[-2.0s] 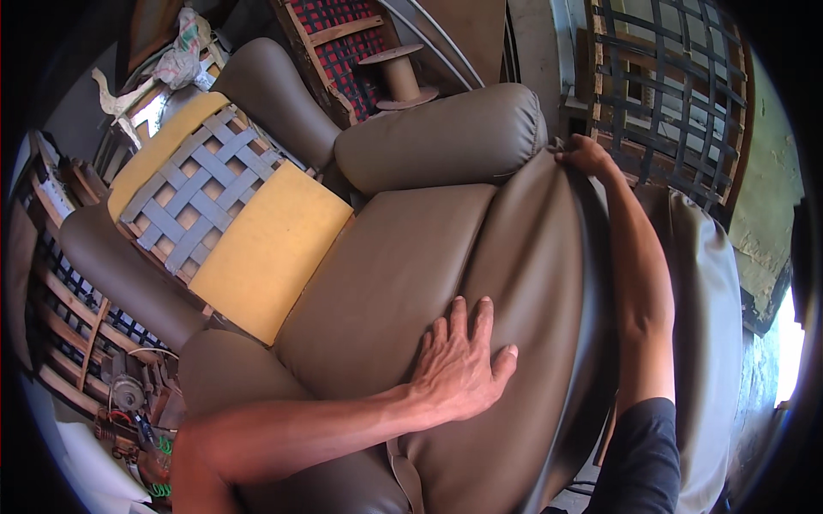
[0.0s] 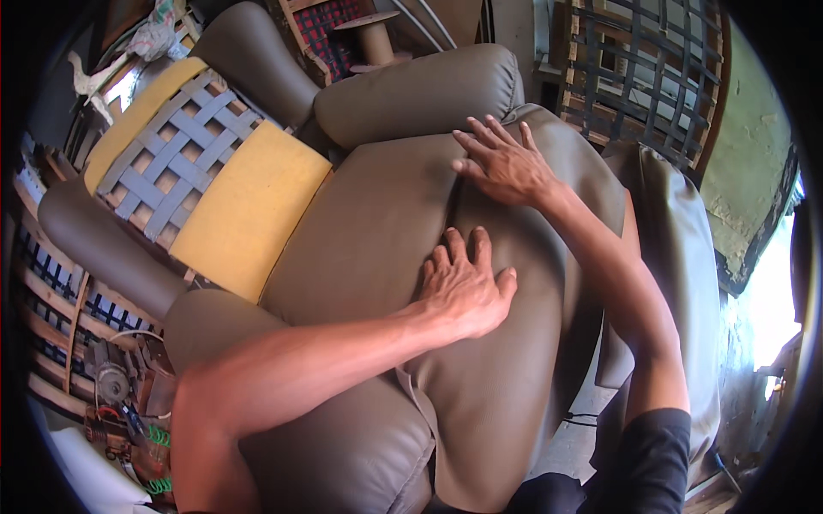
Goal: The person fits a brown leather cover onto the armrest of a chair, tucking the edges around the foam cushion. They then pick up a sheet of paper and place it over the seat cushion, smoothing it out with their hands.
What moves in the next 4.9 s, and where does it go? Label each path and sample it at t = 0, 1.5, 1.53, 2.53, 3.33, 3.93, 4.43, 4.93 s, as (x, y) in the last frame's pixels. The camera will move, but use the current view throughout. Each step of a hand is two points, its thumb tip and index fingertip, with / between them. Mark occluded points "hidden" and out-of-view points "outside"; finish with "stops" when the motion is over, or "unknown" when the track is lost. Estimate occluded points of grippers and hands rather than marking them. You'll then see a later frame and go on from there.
brown leather sheet with white printed backing: (521, 302) (505, 348) (506, 348) (519, 328) (523, 325) (541, 346) (521, 326) (522, 325)
left hand: (503, 273)/(468, 230) (426, 234)/(445, 202) stops
right hand: (461, 173)/(469, 145) (458, 477)/(452, 460) (458, 477)/(452, 459) (455, 477)/(451, 462) (466, 475)/(450, 457) (466, 474)/(447, 458) (457, 476)/(449, 458) (457, 475)/(451, 459)

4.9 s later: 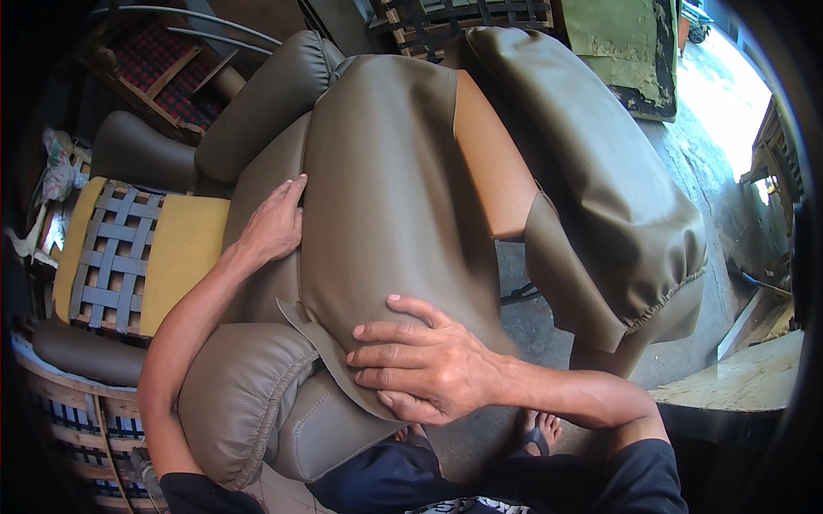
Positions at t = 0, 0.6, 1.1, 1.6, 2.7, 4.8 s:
brown leather sheet with white printed backing: (395, 230) (392, 235) (366, 212) (367, 205) (392, 207) (400, 210)
left hand: (296, 209)/(299, 177) (294, 212)/(296, 180) (304, 213)/(303, 178) (318, 215)/(316, 177) (296, 212)/(301, 180) (298, 213)/(302, 179)
right hand: (385, 394)/(372, 379) (389, 391)/(366, 382) (410, 386)/(382, 374) (414, 388)/(389, 370) (391, 394)/(370, 377) unknown

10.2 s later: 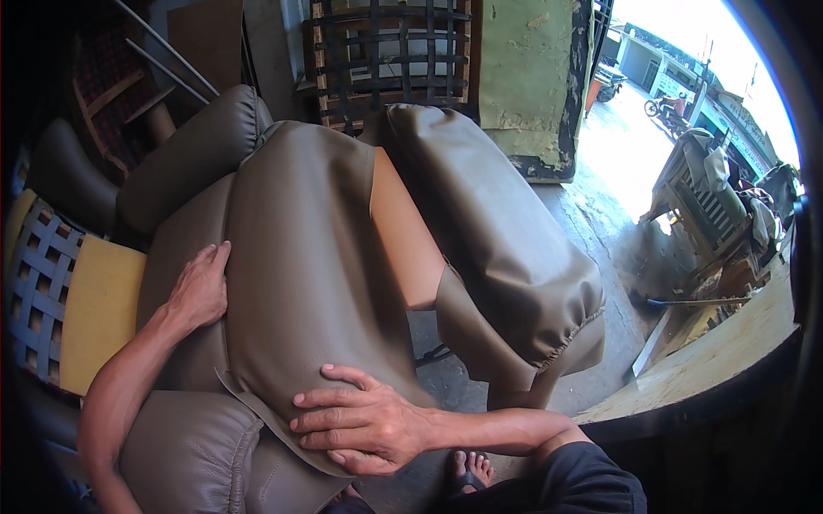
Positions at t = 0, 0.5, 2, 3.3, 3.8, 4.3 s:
brown leather sheet with white printed backing: (315, 283) (311, 289) (283, 189) (350, 283) stops
right hand: (335, 452)/(311, 440) (345, 488)/(309, 446) unknown

